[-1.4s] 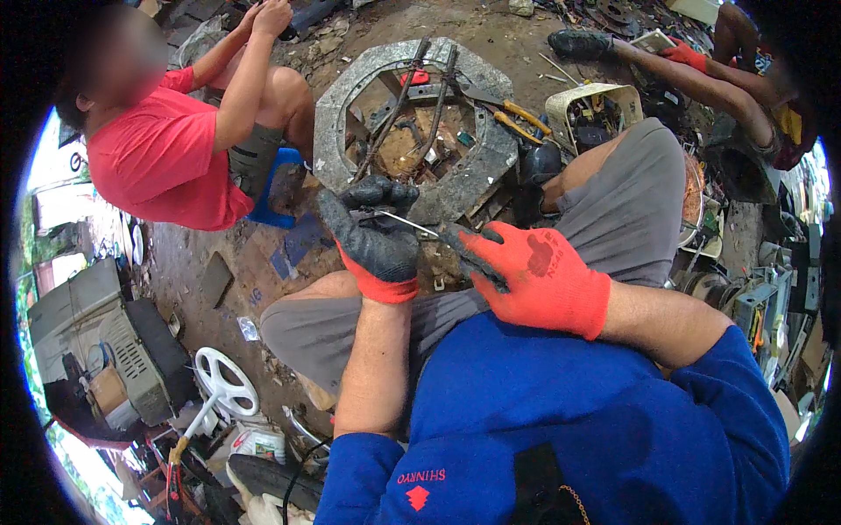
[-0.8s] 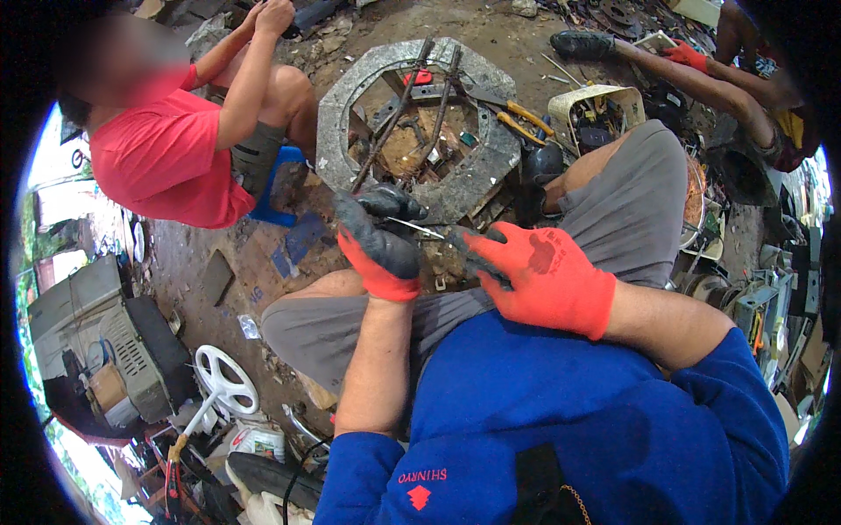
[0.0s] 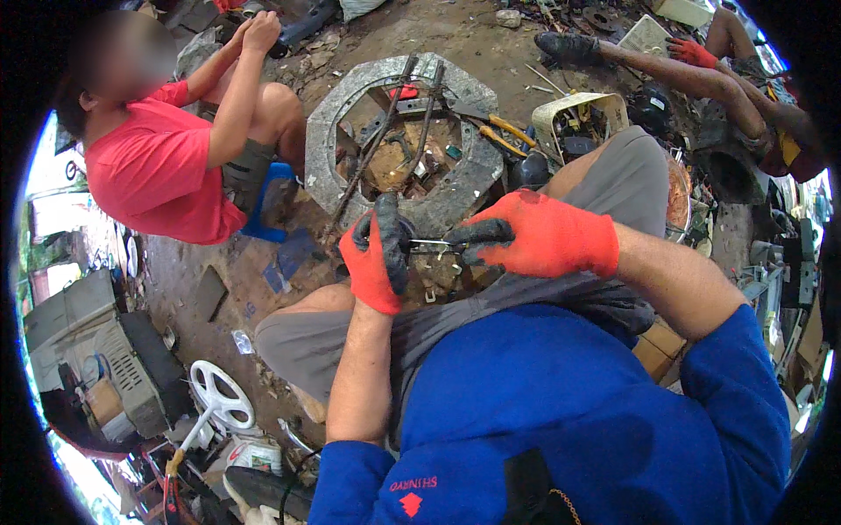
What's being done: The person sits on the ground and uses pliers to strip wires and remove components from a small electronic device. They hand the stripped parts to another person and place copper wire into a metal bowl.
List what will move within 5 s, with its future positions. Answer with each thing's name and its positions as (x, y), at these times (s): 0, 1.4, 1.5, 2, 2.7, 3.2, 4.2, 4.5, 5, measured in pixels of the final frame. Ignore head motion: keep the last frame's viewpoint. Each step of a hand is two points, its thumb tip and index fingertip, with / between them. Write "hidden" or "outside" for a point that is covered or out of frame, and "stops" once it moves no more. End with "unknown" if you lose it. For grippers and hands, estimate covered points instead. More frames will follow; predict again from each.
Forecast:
black and yellow screwdriver: (447, 243) (456, 248) (447, 249) (469, 248) (484, 223) (452, 239) (416, 214) (430, 213) (444, 200)
small metal electronic module: (405, 244) hidden hidden hidden (432, 232) (373, 214) (390, 234) (391, 238) (399, 228)
left hand: (377, 204)/(394, 231) (391, 201)/(389, 199) (381, 209)/(392, 206) (412, 210)/(414, 232) (417, 195)/(420, 233) (321, 194)/(351, 198) (348, 226)/(368, 178) (343, 229)/(360, 177) (352, 232)/(416, 175)
right hand: (483, 258)/(461, 229) (473, 275)/(468, 242) (475, 268)/(467, 240) (491, 253)/(484, 240) (509, 220)/(497, 202) (478, 268)/(463, 226) (416, 255)/(408, 208) (418, 252)/(415, 210) (427, 238)/(424, 193)

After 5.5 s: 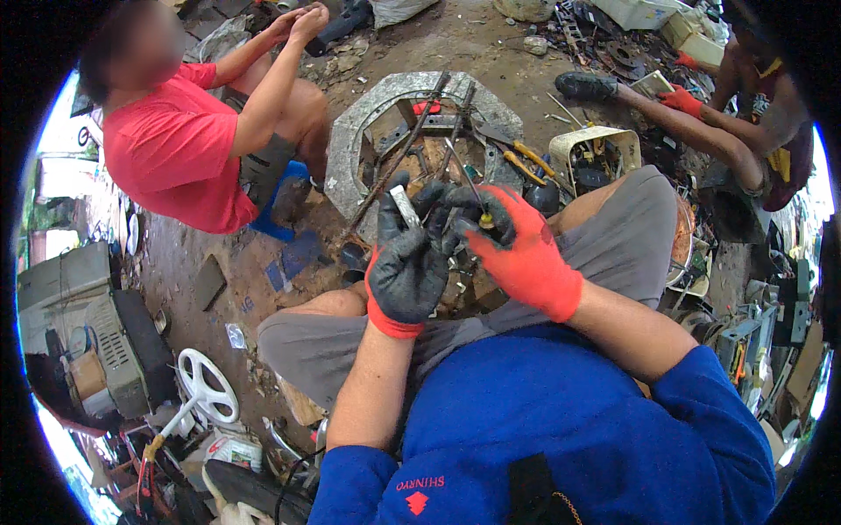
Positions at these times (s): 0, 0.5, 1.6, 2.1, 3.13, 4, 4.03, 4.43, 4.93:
black and yellow screwdriver: (481, 206) (471, 240) (470, 253) (465, 266) (473, 261) (482, 263) (482, 263) (484, 261) (459, 270)
small metal electronic module: (406, 209) (408, 218) (427, 225) (415, 239) (427, 245) (447, 261) (448, 262) (458, 268) (420, 257)
left hand: (421, 236)/(402, 176) (418, 247)/(397, 175) (413, 230)/(436, 190) (435, 252)/(414, 198) (443, 256)/(430, 214) (468, 279)/(456, 241) (468, 280)/(454, 237) (468, 285)/(455, 230) (436, 255)/(447, 238)
right hand: (464, 240)/(465, 193) (505, 279)/(487, 235) (495, 282)/(472, 248) (494, 298)/(473, 257) (509, 289)/(482, 250) (535, 295)/(500, 262) (537, 293)/(501, 261) (551, 277)/(507, 252) (505, 309)/(476, 271)

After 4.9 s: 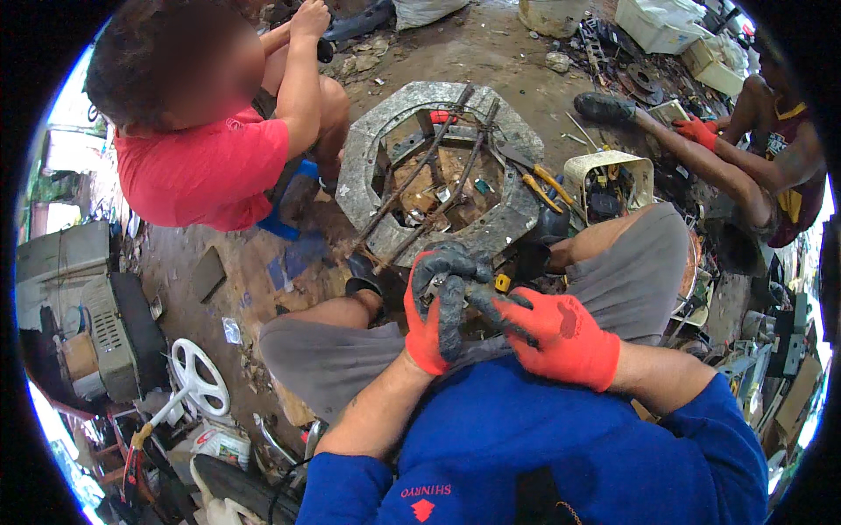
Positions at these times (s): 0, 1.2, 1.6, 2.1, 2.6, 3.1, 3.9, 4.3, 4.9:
black and yellow screwdriver: (474, 298) (477, 300) (498, 301) (512, 263) (528, 296) (528, 305) (468, 220) (489, 219) (489, 219)
small metal electronic module: (438, 283) (431, 282) (453, 295) (429, 252) (466, 292) (457, 291) (411, 320) (406, 310) (403, 304)
left hand: (455, 284)/(467, 265) (450, 267)/(450, 254) (470, 286)/(472, 268) (376, 229)/(432, 219) (403, 268)/(472, 234) (447, 297)/(453, 259) (417, 334)/(409, 294) (415, 320)/(406, 285) (405, 319)/(389, 274)
right hand: (515, 340)/(491, 301) (509, 332)/(485, 293) (541, 321)/(511, 293) (504, 298)/(497, 242) (493, 320)/(488, 281) (497, 311)/(490, 273) (489, 233)/(470, 213) (522, 200)/(521, 159) (537, 176)/(542, 161)

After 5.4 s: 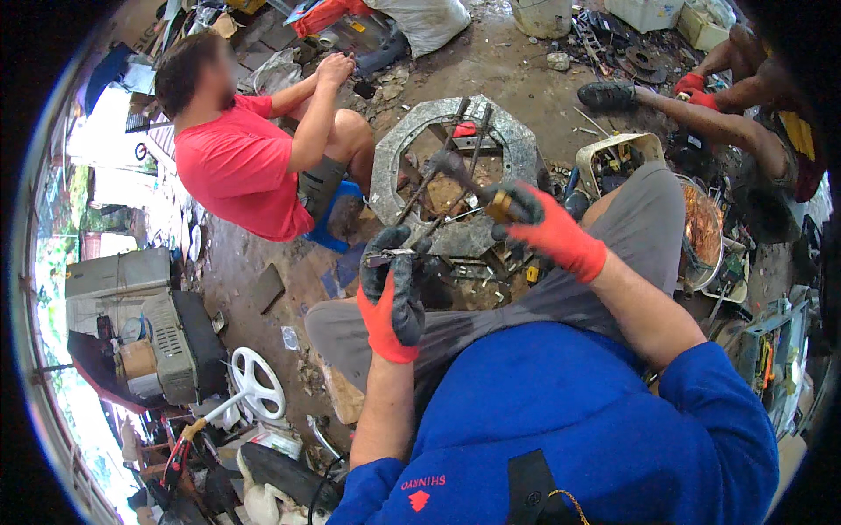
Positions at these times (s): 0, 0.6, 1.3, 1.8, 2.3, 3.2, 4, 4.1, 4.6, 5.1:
small metal electronic module: (392, 255) (386, 257) (395, 255) (400, 254) (403, 253) hidden (384, 233) (383, 233) (390, 234) (401, 233)
yellow-handled cutting pliers: (489, 198) (465, 243) (463, 244) (456, 254) (459, 260) (448, 257) (438, 254) (439, 254) (445, 258) (458, 256)
left hand: (398, 260)/(389, 235) (398, 258)/(393, 237) (407, 262)/(402, 233) (371, 245)/(412, 233) (378, 244)/(410, 238) (366, 229)/(397, 230) (342, 225)/(358, 203) (341, 226)/(355, 204) (339, 232)/(359, 211) (371, 230)/(393, 200)
right hand: (502, 228)/(491, 195) (491, 274)/(473, 235) (490, 274)/(468, 239) (489, 283)/(467, 236) (480, 285)/(469, 244) (465, 290)/(465, 242) (452, 287)/(441, 274) (452, 287)/(440, 277) (460, 299)/(442, 289) (475, 286)/(458, 278)

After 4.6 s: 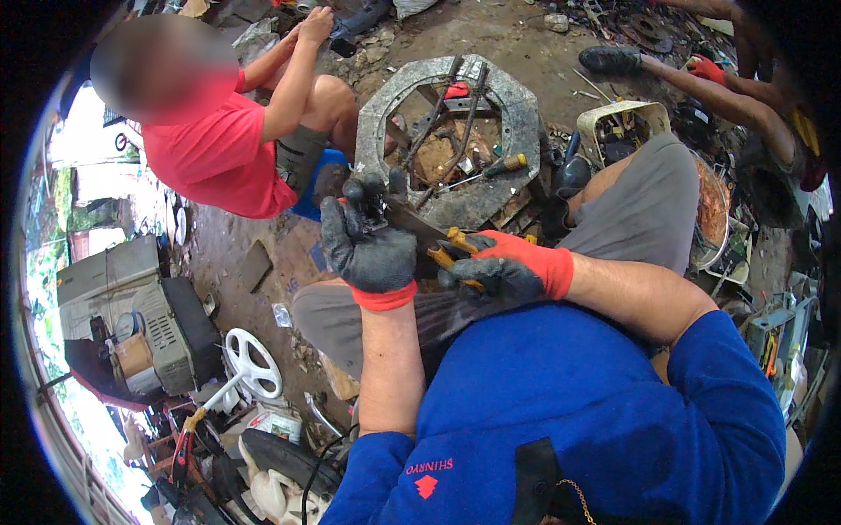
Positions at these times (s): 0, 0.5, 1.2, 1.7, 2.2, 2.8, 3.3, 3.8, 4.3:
small metal electronic module: (377, 213) (390, 211) (386, 220) (375, 230) (385, 229) (388, 230) (388, 243) (381, 230) (384, 237)
yellow-handled cutting pliers: (442, 240) (460, 234) (465, 233) (454, 232) (458, 219) (456, 227) (456, 239) (454, 240) (462, 238)
left hand: (319, 213)/(340, 189) (355, 210)/(379, 173) (361, 230)/(384, 183) (350, 246)/(372, 185) (365, 249)/(372, 185) (383, 257)/(377, 194) (400, 266)/(389, 203) (389, 268)/(381, 196) (395, 276)/(380, 195)
right hand: (458, 281)/(439, 270) (474, 266)/(455, 255) (480, 270)/(463, 227) (481, 267)/(461, 220) (486, 256)/(460, 209) (494, 257)/(462, 226) (490, 266)/(466, 237) (482, 265)/(459, 226) (491, 265)/(462, 222)

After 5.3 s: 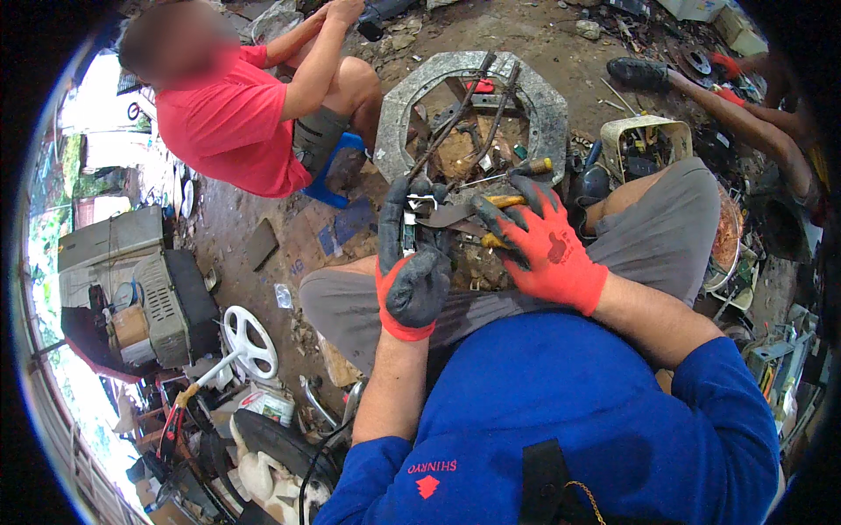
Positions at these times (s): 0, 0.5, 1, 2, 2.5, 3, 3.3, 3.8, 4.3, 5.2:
small metal electronic module: (410, 226) (412, 224) (415, 226) (427, 228) (424, 226) (417, 219) (423, 215) (452, 215) (454, 218) (414, 242)
yellow-handled cutting pliers: (480, 220) (479, 218) (478, 219) (481, 236) (490, 229) (493, 222) (494, 215) (512, 211) (515, 211) (495, 223)
left hand: (431, 255)/(403, 185) (433, 249)/(402, 188) (443, 241)/(404, 190) (449, 245)/(416, 196) (421, 252)/(422, 191) (406, 246)/(416, 185) (411, 234)/(425, 181) (445, 213)/(456, 189) (444, 213)/(453, 192) (364, 220)/(425, 198)
right hand: (507, 260)/(487, 216) (511, 260)/(490, 215) (510, 260)/(489, 218) (509, 268)/(489, 227) (513, 251)/(491, 217) (515, 251)/(496, 207) (516, 241)/(502, 196) (528, 231)/(518, 200) (534, 231)/(526, 201) (527, 246)/(493, 213)

